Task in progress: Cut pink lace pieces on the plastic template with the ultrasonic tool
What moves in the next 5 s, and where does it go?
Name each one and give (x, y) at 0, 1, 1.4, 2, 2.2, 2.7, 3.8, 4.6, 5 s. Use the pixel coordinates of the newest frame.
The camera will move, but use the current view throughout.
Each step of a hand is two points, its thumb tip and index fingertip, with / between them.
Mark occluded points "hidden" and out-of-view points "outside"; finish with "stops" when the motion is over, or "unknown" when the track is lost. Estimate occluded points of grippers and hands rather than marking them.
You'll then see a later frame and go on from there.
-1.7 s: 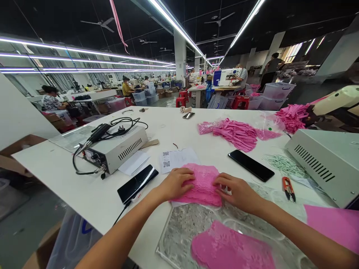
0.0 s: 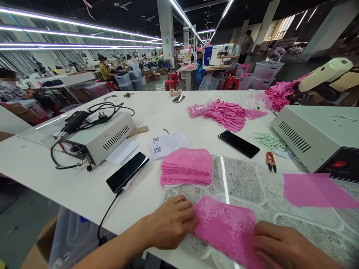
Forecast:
pink lace piece: (188, 161) (193, 160) (195, 160) (197, 159) (197, 159) (200, 156) (222, 225) stops
left hand: (189, 226)/(196, 226) (184, 164)/(187, 167) (194, 167)/(194, 163) (196, 171)/(194, 163) (193, 162)/(194, 165) (187, 156)/(191, 156) (188, 168)/(191, 164) (185, 162)/(189, 167) (184, 162)/(188, 163)
right hand: (257, 251)/(249, 257) (206, 167)/(206, 171) (205, 164)/(212, 169) (206, 161)/(212, 167) (206, 162)/(211, 167) (220, 156)/(217, 158) (210, 170)/(205, 168) (203, 162)/(204, 167) (203, 159)/(206, 164)

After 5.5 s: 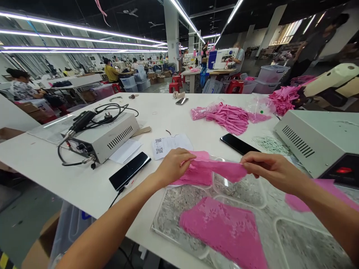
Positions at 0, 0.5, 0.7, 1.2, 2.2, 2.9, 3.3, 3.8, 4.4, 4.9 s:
pink lace piece: (218, 168) (224, 229) (224, 229) (224, 229) hidden hidden hidden hidden hidden hidden
pink lace piece: hidden (193, 163) (193, 163) (199, 157) (232, 221) (224, 219) stops
pink lace piece: hidden hidden hidden hidden (190, 161) (197, 161) stops
left hand: (190, 161)/(197, 160) (193, 200)/(201, 199) (193, 170)/(197, 167) (192, 163)/(194, 167) (194, 216)/(205, 216) (192, 162)/(196, 164) (193, 162)/(197, 164) (194, 162)/(196, 164) (192, 159)/(195, 164) (192, 158)/(194, 165)
right hand: (243, 165)/(243, 173) (238, 200)/(231, 204) (210, 173)/(205, 169) (207, 164)/(210, 171) (274, 252)/(266, 252) (205, 163)/(206, 165) (207, 167)/(206, 166) (206, 160)/(207, 164) (203, 158)/(209, 164) (203, 157)/(207, 163)

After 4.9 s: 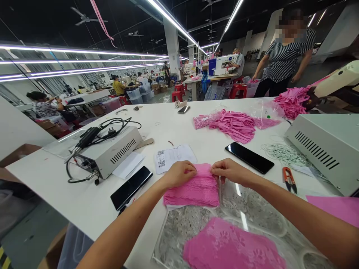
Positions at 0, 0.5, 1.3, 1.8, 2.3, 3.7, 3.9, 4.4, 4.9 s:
pink lace piece: (202, 173) (201, 172) (201, 170) (231, 210) (235, 257) (235, 257) (235, 257) hidden hidden
pink lace piece: hidden hidden hidden (197, 176) (197, 176) (203, 171) (204, 176) (230, 252) (230, 252)
left hand: (195, 172)/(198, 179) (193, 173)/(198, 179) (203, 174)/(200, 171) (197, 205)/(209, 205) (193, 195)/(201, 189) (193, 173)/(196, 172) (179, 175)/(189, 170) (185, 210)/(197, 205) (187, 178)/(191, 181)
right hand: (207, 171)/(212, 177) (206, 173)/(209, 175) (204, 167)/(208, 170) (273, 224)/(265, 227) (228, 192)/(221, 188) (211, 169)/(208, 173) (234, 183)/(229, 187) (237, 212)/(229, 212) (209, 177)/(210, 180)

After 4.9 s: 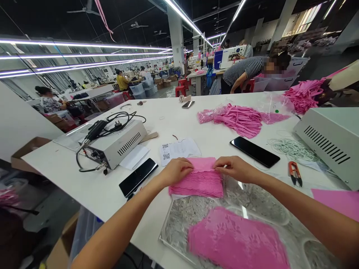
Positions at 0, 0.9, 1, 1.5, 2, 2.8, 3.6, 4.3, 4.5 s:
pink lace piece: (202, 164) (202, 163) (202, 161) (215, 164) (240, 238) (235, 228) stops
left hand: (191, 169)/(196, 172) (190, 165)/(193, 169) (190, 162)/(193, 167) (190, 165)/(197, 165) (202, 234)/(214, 235) (191, 168)/(196, 171) stops
right hand: (213, 169)/(214, 172) (215, 166)/(215, 171) (215, 161)/(214, 166) (241, 164)/(240, 171) (266, 237)/(263, 246) (211, 168)/(216, 173) (214, 168)/(215, 173) (210, 167)/(208, 171) (207, 168)/(210, 169)

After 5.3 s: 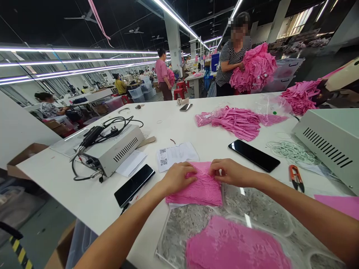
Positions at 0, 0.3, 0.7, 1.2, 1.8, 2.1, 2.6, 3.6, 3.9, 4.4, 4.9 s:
pink lace piece: (201, 170) (203, 170) (203, 168) (203, 170) (201, 170) (201, 169) (201, 168) (200, 169) (200, 168) (203, 163) (237, 249)
left hand: (196, 178)/(198, 175) (196, 178)/(198, 175) (195, 175)/(198, 174) (191, 176)/(195, 178) (189, 171)/(193, 177) (190, 169)/(192, 173) (194, 166)/(191, 171) (190, 167)/(192, 172) (193, 170)/(193, 171) (182, 162)/(188, 162) outside/(220, 267)
right hand: (217, 178)/(212, 180) (216, 173)/(214, 175) (214, 169)/(213, 171) (217, 174)/(215, 176) (216, 173)/(212, 175) (216, 175)/(212, 176) (210, 167)/(212, 171) (216, 177)/(210, 180) (208, 170)/(211, 172) (220, 156)/(211, 153) outside

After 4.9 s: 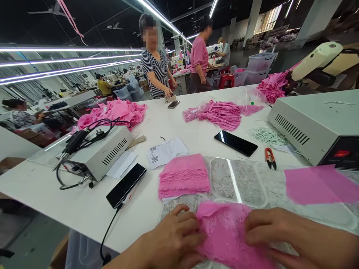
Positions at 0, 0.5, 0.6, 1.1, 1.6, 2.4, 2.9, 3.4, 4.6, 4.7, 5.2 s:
pink lace piece: (185, 166) (191, 165) (191, 163) (191, 163) (193, 164) (209, 189) (224, 223) (223, 224) hidden hidden hidden
pink lace piece: hidden hidden hidden hidden hidden (185, 167) (185, 167) (185, 166) (229, 224) (225, 223) (223, 226)
left hand: (206, 256)/(208, 243) (184, 173)/(187, 167) (183, 170)/(187, 167) (182, 170)/(186, 169) (191, 171)/(188, 168) (183, 190)/(191, 188) (195, 233)/(198, 226) (177, 173)/(179, 169) (200, 234)/(205, 237) (199, 231)/(201, 230) (179, 173)/(183, 172)
right hand: (261, 246)/(253, 249) (201, 168)/(202, 170) (199, 166)/(201, 166) (204, 169)/(200, 172) (199, 165)/(201, 167) (244, 191)/(237, 197) (236, 207)/(232, 214) (194, 167)/(195, 165) unknown

